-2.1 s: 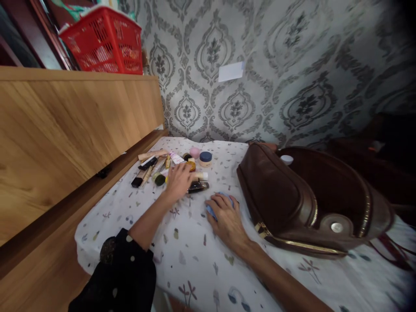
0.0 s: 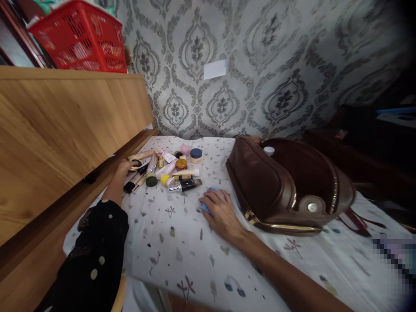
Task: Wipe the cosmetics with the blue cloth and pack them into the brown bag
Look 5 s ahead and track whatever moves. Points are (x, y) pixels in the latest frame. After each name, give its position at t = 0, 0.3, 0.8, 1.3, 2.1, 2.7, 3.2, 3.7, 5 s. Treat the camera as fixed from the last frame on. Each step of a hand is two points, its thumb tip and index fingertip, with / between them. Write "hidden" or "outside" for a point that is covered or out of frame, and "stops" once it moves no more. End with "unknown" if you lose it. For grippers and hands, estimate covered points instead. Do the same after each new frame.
blue cloth: (209, 202) (211, 206) (223, 218) (223, 218) (205, 181) (201, 188) (201, 187) (200, 188) (204, 199)
square gold and black powder compact: (136, 164) (154, 169) (206, 186) (220, 190) (215, 195) (215, 196) (216, 193) (212, 194) (216, 191)
right hand: (204, 208)/(199, 202) (200, 206)/(197, 198) (203, 202)/(216, 173) (231, 182)/(231, 172) (217, 192)/(214, 180) (218, 192)/(211, 177) (222, 186)/(221, 176) (210, 197)/(215, 175) (207, 199)/(217, 186)

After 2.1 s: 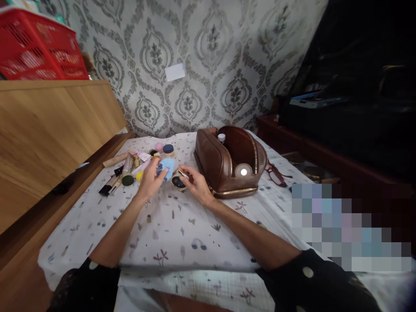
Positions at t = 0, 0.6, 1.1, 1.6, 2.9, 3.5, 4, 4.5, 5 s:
blue cloth: (166, 167) (166, 175) (165, 174) (165, 175) (167, 182) (161, 174) stops
left hand: (165, 168)/(164, 164) (165, 175)/(165, 176) (165, 175)/(164, 176) (166, 176)/(163, 177) (170, 184)/(169, 174) (164, 175)/(162, 167) stops
right hand: (180, 176)/(179, 167) (181, 176)/(176, 165) (185, 171)/(186, 164) (179, 182)/(182, 164) (177, 185)/(185, 173) (184, 182)/(177, 172) (185, 182)/(178, 175) (183, 186)/(176, 177) (179, 188)/(175, 174)

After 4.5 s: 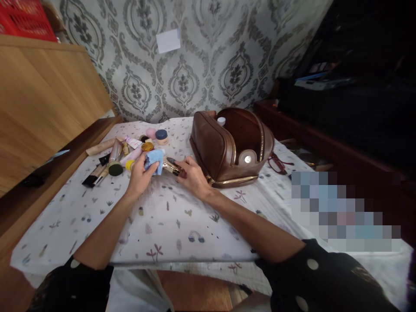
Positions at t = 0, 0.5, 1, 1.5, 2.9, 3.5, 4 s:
blue cloth: (155, 160) (155, 161) (157, 163) (161, 165) (166, 179) (151, 156) (169, 166)
square gold and black powder compact: (172, 166) (172, 169) (172, 173) (175, 170) (175, 172) (164, 165) (173, 157)
left hand: (158, 161)/(156, 155) (158, 163)/(156, 155) (158, 164)/(159, 157) (164, 168)/(164, 161) (157, 181)/(170, 183) (151, 159)/(155, 152) (164, 169)/(172, 163)
right hand: (179, 175)/(171, 165) (174, 177)/(170, 162) (171, 187)/(171, 162) (168, 182)/(176, 158) (169, 184)/(175, 150) (169, 169)/(174, 156) (179, 158)/(173, 166)

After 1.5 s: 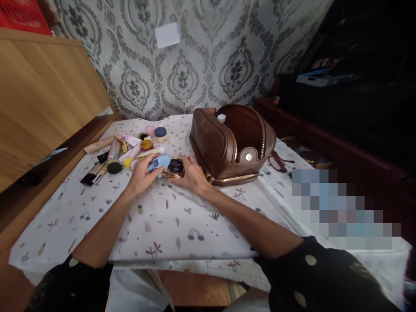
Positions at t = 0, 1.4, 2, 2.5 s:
blue cloth: (160, 163) (165, 177) (150, 154) (168, 164)
square gold and black powder compact: (174, 168) (174, 170) (163, 163) (173, 155)
left hand: (163, 166)/(163, 159) (156, 179)/(169, 181) (150, 157)/(154, 150) (163, 167)/(171, 161)
right hand: (168, 180)/(176, 156) (168, 182)/(174, 147) (169, 167)/(173, 154) (178, 155)/(172, 164)

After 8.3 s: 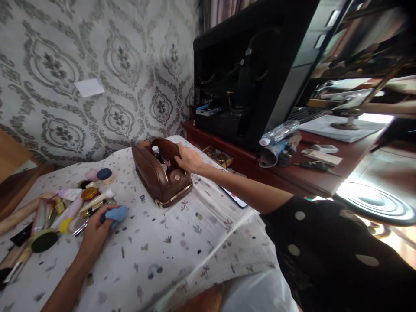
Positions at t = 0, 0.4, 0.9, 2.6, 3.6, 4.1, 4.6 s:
blue cloth: (116, 215) (143, 171) (132, 169) (119, 203) stops
left hand: (114, 212)/(119, 206) (138, 167)/(154, 156) (125, 164)/(133, 159) (219, 290)/(208, 235) unknown
right hand: (175, 157)/(176, 149) (178, 151)/(173, 147) (177, 148)/(171, 141) unknown

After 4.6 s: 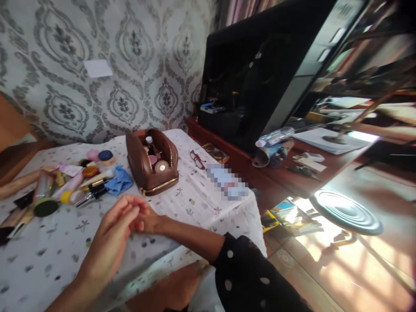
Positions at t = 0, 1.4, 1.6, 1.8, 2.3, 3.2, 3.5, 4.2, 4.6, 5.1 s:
blue cloth: (119, 181) (119, 181) (119, 181) (119, 181) (119, 181) (116, 180) (117, 182) (115, 187) (112, 191) hidden
black and silver cosmetic tube: (92, 197) (92, 197) (92, 197) (92, 197) (92, 197) (92, 197) (92, 197) (100, 193) (96, 192) (108, 191)
left hand: (138, 202)/(142, 204) outside outside outside unknown
right hand: (123, 224)/(126, 223) (119, 212)/(122, 217) (120, 212)/(125, 218) (125, 206)/(127, 218) unknown

